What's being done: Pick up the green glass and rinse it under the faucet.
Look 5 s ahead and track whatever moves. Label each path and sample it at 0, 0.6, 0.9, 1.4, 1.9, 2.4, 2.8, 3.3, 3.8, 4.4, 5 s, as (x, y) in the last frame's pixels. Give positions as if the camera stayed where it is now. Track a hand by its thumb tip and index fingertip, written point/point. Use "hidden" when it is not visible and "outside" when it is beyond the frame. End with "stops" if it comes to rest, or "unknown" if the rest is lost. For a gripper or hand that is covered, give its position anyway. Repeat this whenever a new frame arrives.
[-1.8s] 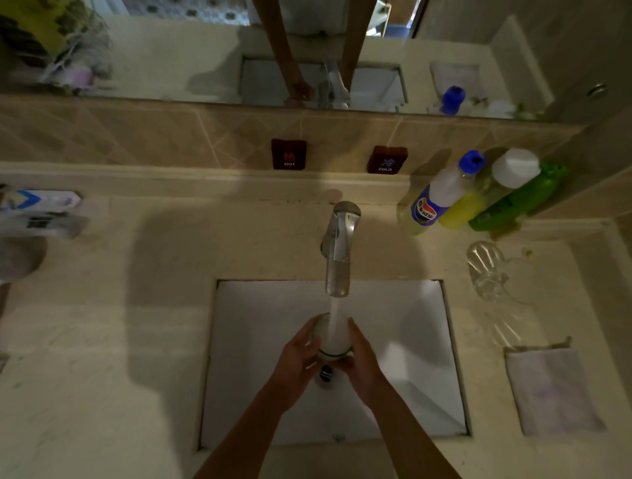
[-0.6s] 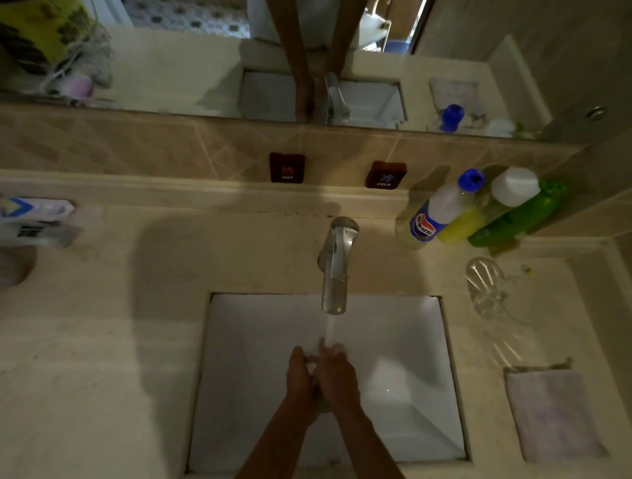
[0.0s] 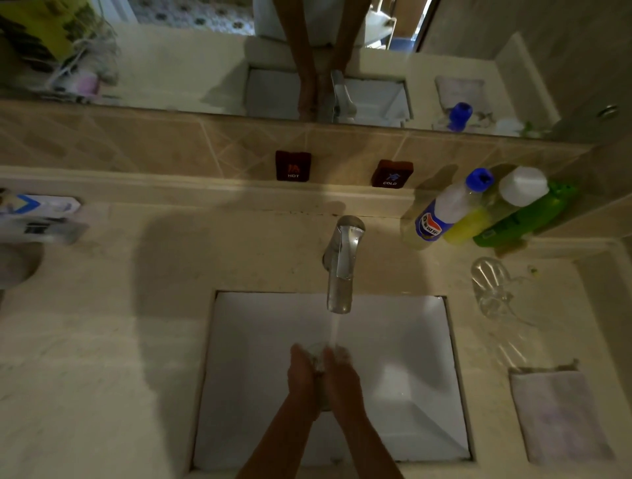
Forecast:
green glass: (321, 378) (318, 384) (323, 383) (319, 369) (324, 373) (323, 374) (319, 372) (320, 373) (322, 374) (331, 366) (327, 377)
left hand: (298, 346)/(323, 360) (320, 335)/(317, 352) (320, 339)/(328, 354) (318, 346)/(330, 362) (326, 333)/(342, 350) (315, 340)/(336, 353) (326, 345)/(333, 355) (323, 343)/(336, 352) (327, 346)/(345, 354) (318, 344)/(341, 352) (344, 380)/(327, 359)
right hand: (321, 347)/(321, 350) (320, 359)/(322, 353) (319, 343)/(323, 345) (318, 365)/(325, 348) (332, 341)/(327, 344) (333, 343)/(334, 338) (324, 368)/(333, 348) (328, 341)/(326, 340) (337, 343)/(321, 347) (320, 356)/(328, 345) (345, 351)/(328, 357)

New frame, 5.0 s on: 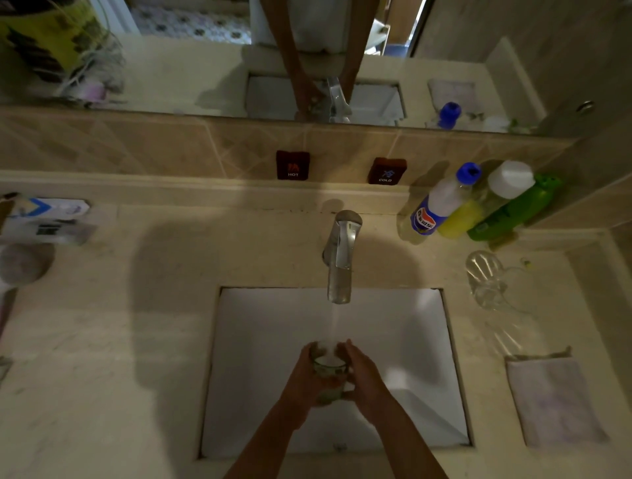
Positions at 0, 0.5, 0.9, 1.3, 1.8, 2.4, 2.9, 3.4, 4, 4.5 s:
green glass: (329, 367) (330, 353) (331, 347) (327, 343) (326, 352) (367, 367) (397, 397) (416, 409) (409, 404) (395, 402)
left hand: (345, 370)/(329, 351) (346, 387)/(327, 335) (351, 380)/(328, 327) (346, 376)/(321, 324) (346, 383)/(324, 336) (335, 404)/(340, 361) (314, 424)/(312, 419) (321, 439)/(313, 444) (320, 436)/(313, 440) (322, 434)/(314, 440)
right hand: (346, 342)/(330, 349) (373, 305)/(360, 307) (336, 247)/(334, 269) (333, 257)/(337, 282) (352, 367)/(345, 360) (342, 397)/(360, 350) (378, 430)/(394, 372) (400, 441)/(409, 381) (392, 431)/(404, 377) (371, 419)/(386, 375)

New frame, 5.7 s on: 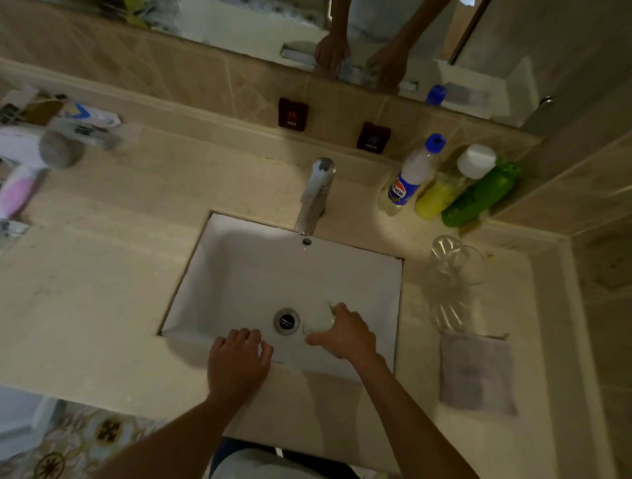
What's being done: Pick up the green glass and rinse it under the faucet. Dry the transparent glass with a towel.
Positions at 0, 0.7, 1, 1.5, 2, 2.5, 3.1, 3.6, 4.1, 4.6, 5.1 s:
green glass: (322, 321) (378, 323) (463, 324) (510, 286) stops
transparent glass: (460, 266) (460, 266) (460, 266) (460, 266) (460, 266) (460, 266) (464, 264) (386, 334) (328, 339) (309, 341) (307, 341)
left hand: (262, 349)/(255, 355) (263, 347)/(256, 353) (263, 347)/(256, 352) (262, 352)/(255, 358) (262, 350)/(255, 359) (262, 349)/(255, 358) (262, 348)/(256, 356) (266, 336)/(270, 338) (332, 352)/(319, 320) (333, 345)/(312, 322) (334, 340)/(326, 336)
right hand: (302, 341)/(332, 311) (354, 341)/(385, 308) (442, 333)/(473, 317) (487, 291)/(529, 286) (490, 290)/(528, 283) (454, 309)/(467, 301) (440, 277)/(476, 260) (361, 356)/(390, 322) (350, 326)/(336, 326) (427, 361)/(452, 360) (479, 337)/(471, 357)

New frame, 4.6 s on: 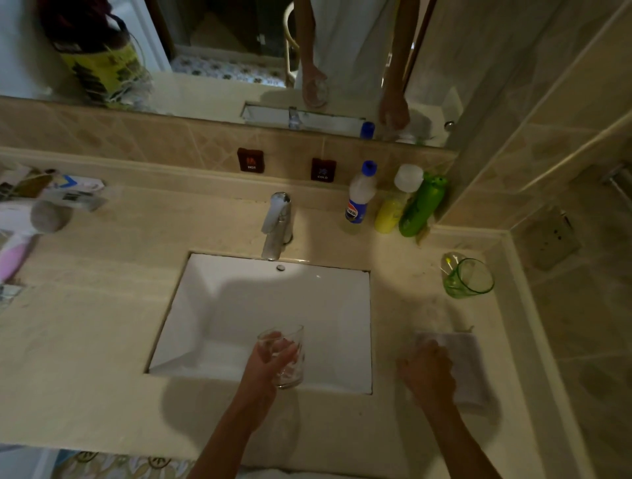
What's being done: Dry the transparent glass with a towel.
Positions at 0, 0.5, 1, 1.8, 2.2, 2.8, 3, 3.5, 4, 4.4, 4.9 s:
transparent glass: (283, 356) (278, 355) (275, 335) (265, 319) (251, 318) (241, 312) (242, 313) (244, 312) (242, 313) (235, 318) (230, 323)
small pale gray towel: (452, 367) (454, 363) (296, 339) (261, 314) (247, 309) (242, 313) (258, 315) (247, 319) (244, 305) (254, 316) (223, 328)
left hand: (301, 353)/(287, 339) (298, 346)/(297, 348) (256, 302)/(270, 314) (247, 299)/(269, 319) (246, 277)/(264, 298) (235, 278)/(245, 294) (240, 284)/(257, 305) (242, 289)/(248, 296) (242, 294)/(243, 286) (219, 292)/(249, 309) (228, 297)/(250, 319)
right hand: (400, 362)/(423, 357) (439, 330)/(437, 351) (305, 319)/(296, 319) (275, 283)/(251, 303) (239, 308)/(268, 281) (242, 312)/(251, 289) (261, 296)/(259, 293) (240, 317)/(258, 295) (253, 285)/(251, 280) (257, 291)/(261, 290) (224, 327)/(249, 295)

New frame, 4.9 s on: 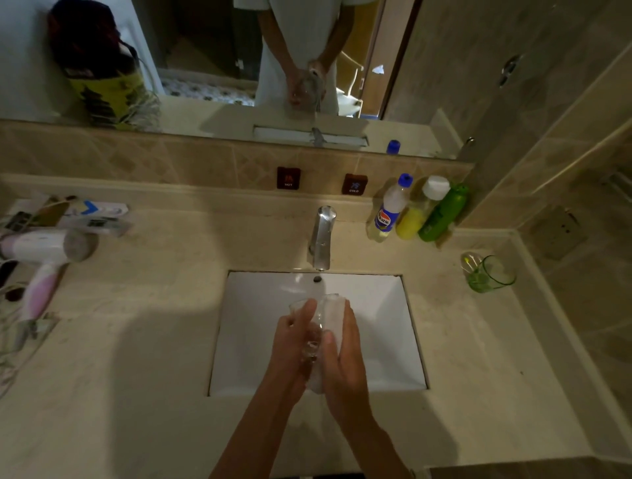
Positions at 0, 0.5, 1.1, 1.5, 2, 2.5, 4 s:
transparent glass: (311, 331) (325, 341) (326, 332) (342, 327) (333, 341) (331, 350) (330, 337)
small pale gray towel: (331, 331) (346, 331) (349, 325) (357, 312) (352, 333) (356, 354) (344, 335)
left hand: (320, 303)/(331, 324) (341, 311)/(340, 322) (334, 305)/(341, 314) (348, 298)/(357, 326) (339, 293)/(358, 321) (368, 311)/(349, 343) (319, 296)/(331, 325)
right hand: (328, 330)/(341, 299) (342, 328)/(351, 301) (348, 314)/(354, 293) (367, 291)/(365, 279) (343, 368)/(342, 328) (339, 377)/(333, 372) (325, 357)/(327, 350)

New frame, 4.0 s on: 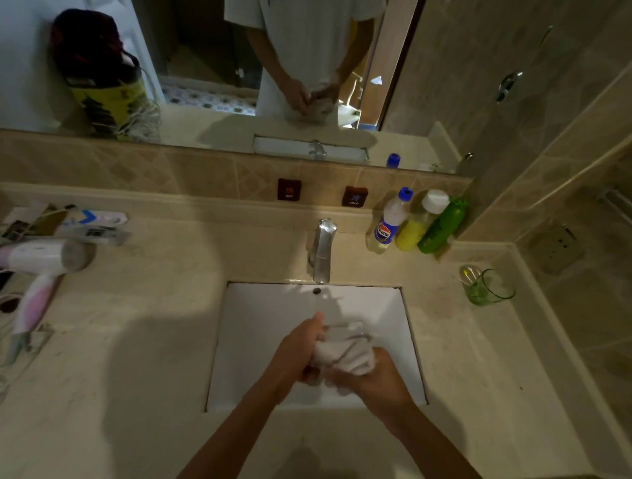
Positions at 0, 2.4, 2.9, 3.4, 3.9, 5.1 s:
transparent glass: (331, 354) (339, 359) (332, 387) (337, 346) (332, 335) (325, 337)
small pale gray towel: (346, 353) (358, 382) (373, 369) (371, 348) (357, 357) (358, 356)
left hand: (320, 312)/(332, 341) (336, 356)/(338, 346) (357, 344)/(362, 360) (353, 316)/(359, 333) (335, 311)/(343, 318) (343, 322)/(352, 328)
right hand: (327, 375)/(328, 368) (340, 387)/(333, 358) (351, 363)/(346, 364) (352, 338)/(367, 303) (334, 360)/(360, 319) (337, 364)/(362, 320)

